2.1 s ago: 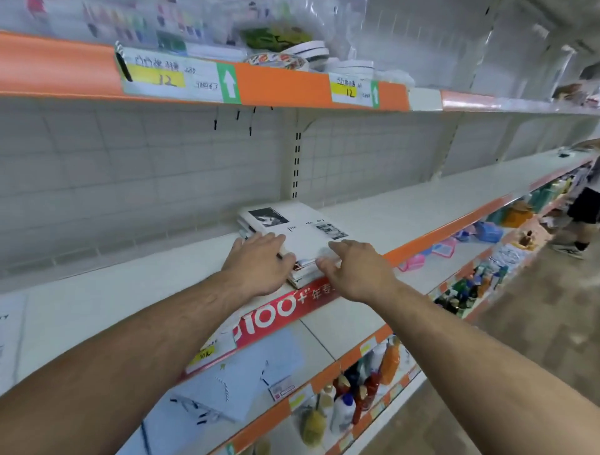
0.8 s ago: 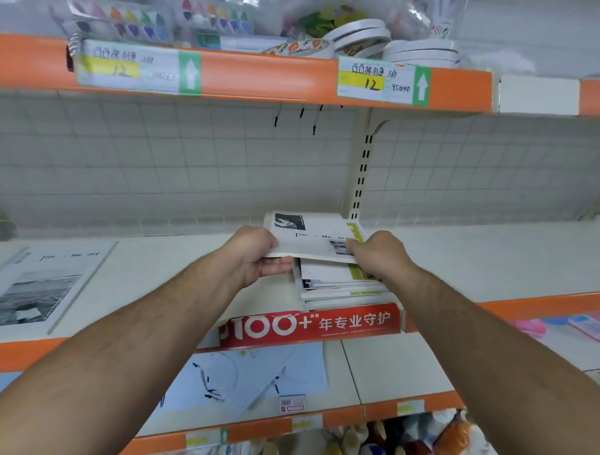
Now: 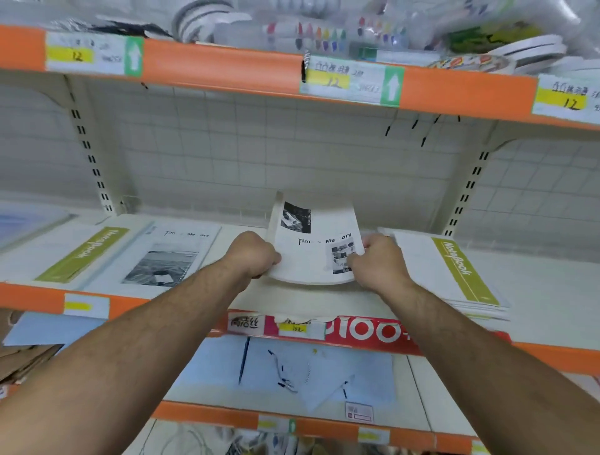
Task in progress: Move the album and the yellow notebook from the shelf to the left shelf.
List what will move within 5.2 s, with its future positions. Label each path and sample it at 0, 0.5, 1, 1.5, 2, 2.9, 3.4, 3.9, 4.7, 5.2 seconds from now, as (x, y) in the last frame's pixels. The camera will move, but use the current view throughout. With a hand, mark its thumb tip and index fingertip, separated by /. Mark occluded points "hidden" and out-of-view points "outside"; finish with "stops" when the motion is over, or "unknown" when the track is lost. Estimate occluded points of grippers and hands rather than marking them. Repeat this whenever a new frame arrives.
white photo-cover album: (314, 239) (201, 245) (163, 256) (161, 259) (169, 261) (174, 253) stops
yellow-striped notebook: (445, 270) (445, 270) (445, 270) (445, 270) (445, 270) (445, 270) (414, 266) (440, 264) (435, 264) (421, 267)
pale blue picture-cover album: hidden hidden hidden hidden hidden hidden hidden (418, 261) (414, 261) (404, 262)
left hand: (274, 259)/(266, 256) (153, 255)/(147, 253) (103, 262)/(103, 260) (110, 265)/(98, 259) (130, 257)/(126, 250) (339, 276)/(323, 252) (406, 264)/(395, 267) (426, 265)/(402, 268) (414, 275)/(407, 276) (390, 271)/(394, 274)
right hand: (356, 255)/(349, 250) (227, 256)/(230, 254) (181, 269)/(196, 265) (177, 272)/(189, 267) (182, 263)/(201, 262) (347, 262)/(365, 253) (456, 274)/(487, 284) (498, 276)/(506, 280) (484, 271)/(507, 273) (480, 274)/(493, 279)

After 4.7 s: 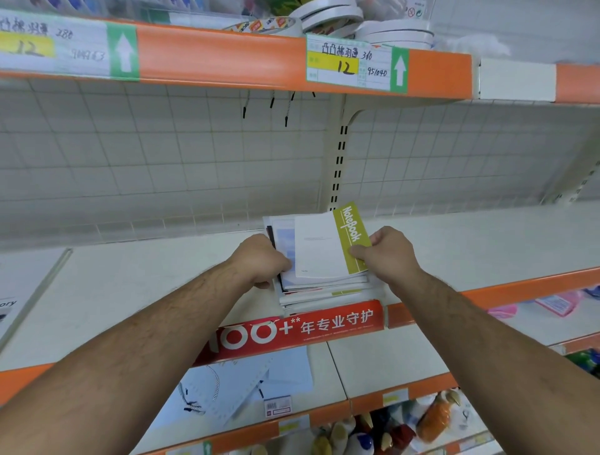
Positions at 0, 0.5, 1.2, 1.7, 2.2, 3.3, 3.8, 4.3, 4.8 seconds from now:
yellow-striped notebook: (330, 242) (318, 248) (326, 266) (302, 258) (206, 297) outside outside outside outside
pale blue picture-cover album: (286, 250) (276, 254) (256, 265) (191, 285) outside hidden outside outside outside
left hand: (288, 265)/(281, 267) (264, 266)/(267, 269) (253, 280)/(264, 282) (201, 296)/(209, 296) (34, 414)/(47, 412) outside outside outside outside
right hand: (352, 246)/(370, 245) (348, 251)/(358, 253) (358, 282)/(356, 288) (322, 294)/(320, 297) (224, 349)/(222, 357) outside outside outside outside

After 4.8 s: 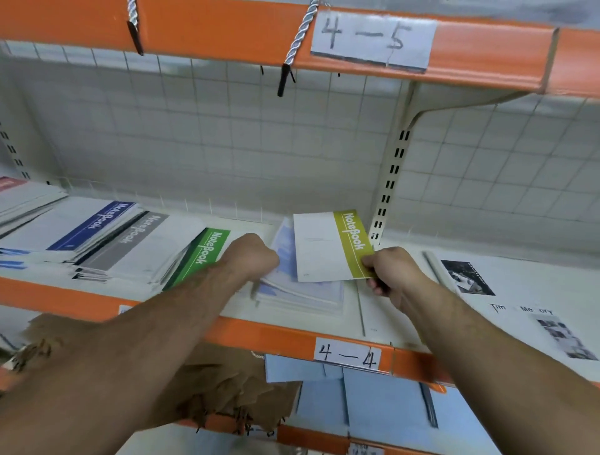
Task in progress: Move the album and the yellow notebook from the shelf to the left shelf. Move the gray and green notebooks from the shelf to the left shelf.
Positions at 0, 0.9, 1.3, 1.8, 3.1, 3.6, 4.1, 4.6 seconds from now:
yellow-striped notebook: (332, 246) (376, 268) (414, 282) (390, 297) (390, 284) stops
pale blue picture-cover album: (286, 261) (315, 264) (308, 263) stops
left hand: (269, 263)/(263, 265) (323, 255)/(314, 244) (373, 262)/(363, 242) (371, 266)/(358, 246) (512, 333)/(506, 293) outside outside outside
right hand: (367, 265)/(366, 267) (412, 296)/(413, 295) (467, 315)/(464, 310) (440, 315)/(447, 314) (542, 356)/(590, 335) outside outside outside

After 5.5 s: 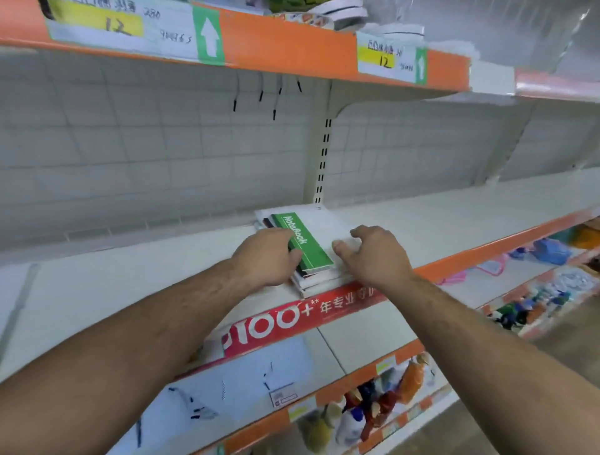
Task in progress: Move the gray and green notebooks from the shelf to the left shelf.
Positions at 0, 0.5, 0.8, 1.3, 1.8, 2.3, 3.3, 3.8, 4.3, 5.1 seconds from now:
green-striped notebook: (317, 238) (316, 236) (317, 235) (328, 231) (324, 234) (277, 231) outside outside outside hidden
gray-striped notebook: hidden hidden (292, 226) (304, 236) (296, 242) (235, 255) outside hidden hidden hidden
left hand: (298, 249)/(291, 251) (315, 254)/(302, 257) (323, 252)/(305, 240) (318, 251)/(291, 245) (280, 258)/(283, 260) (212, 282)/(218, 276) unknown
right hand: (335, 240)/(352, 233) (339, 244)/(363, 244) (342, 243)/(358, 242) (365, 236)/(363, 239) (367, 235)/(370, 239) (332, 235)/(320, 238) outside outside outside unknown

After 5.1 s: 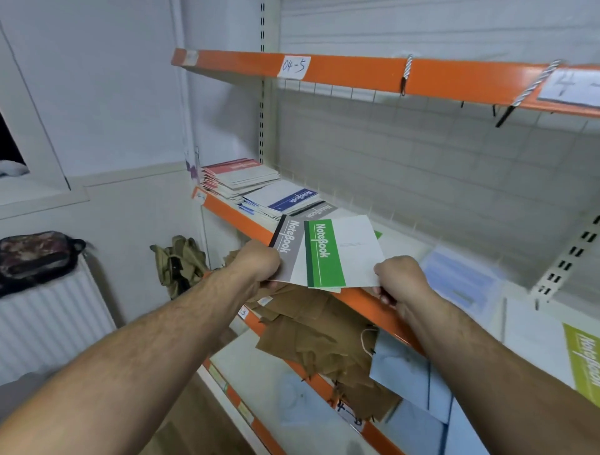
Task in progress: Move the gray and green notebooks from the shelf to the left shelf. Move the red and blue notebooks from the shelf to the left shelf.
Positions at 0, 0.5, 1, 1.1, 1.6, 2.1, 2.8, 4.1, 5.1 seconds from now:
green-striped notebook: (342, 252) (342, 213) (334, 207) (333, 207) (338, 216) (347, 234) (350, 235) (360, 249) hidden
gray-striped notebook: (292, 250) (305, 215) (303, 209) (301, 207) (300, 207) (303, 203) (307, 207) (328, 230) hidden
left hand: (270, 262)/(277, 260) (289, 220)/(292, 223) (295, 212)/(296, 205) (294, 212)/(296, 209) (297, 212)/(305, 208) (325, 218)/(331, 214) (331, 223)/(334, 219) (590, 419)/outside unknown
right hand: (383, 277)/(377, 281) (375, 234)/(370, 236) (369, 234)/(364, 231) (367, 235)/(363, 231) (373, 252)/(364, 249) (384, 262)/(384, 259) (381, 262)/(385, 259) outside unknown

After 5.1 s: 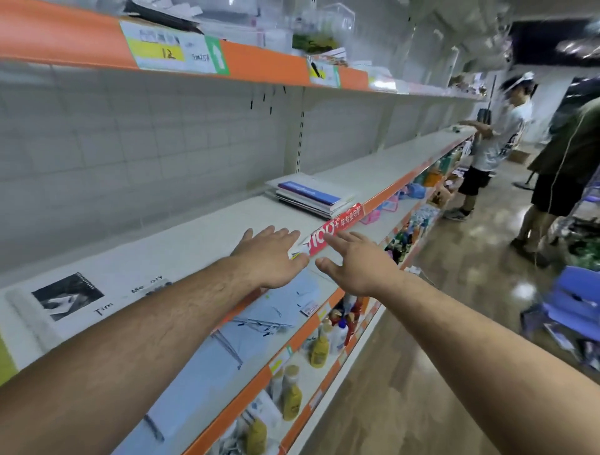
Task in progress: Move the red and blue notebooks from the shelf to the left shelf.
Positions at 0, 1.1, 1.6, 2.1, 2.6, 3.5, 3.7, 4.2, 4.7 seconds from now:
blue-striped notebook: (314, 190) (314, 190) (314, 190) (314, 192) (317, 188) (317, 181) (306, 183) (275, 208) (196, 312)
red-striped notebook: hidden hidden hidden hidden (321, 189) (312, 187) (305, 191) (285, 226) (195, 391)
left hand: (306, 251)/(297, 226) (336, 205)/(317, 195) (329, 189)/(310, 182) (330, 190)/(310, 189) (334, 191)/(313, 191) (309, 196)/(308, 199) (303, 202)/(302, 204) (287, 253)/(293, 247) (199, 438)/(209, 433)
right hand: (316, 256)/(324, 228) (345, 208)/(338, 196) (342, 181)/(343, 180) (332, 191)/(338, 187) (341, 179)/(346, 179) (346, 178)/(344, 180) (336, 179)/(333, 180) (312, 200)/(314, 202) (261, 283)/(260, 292)

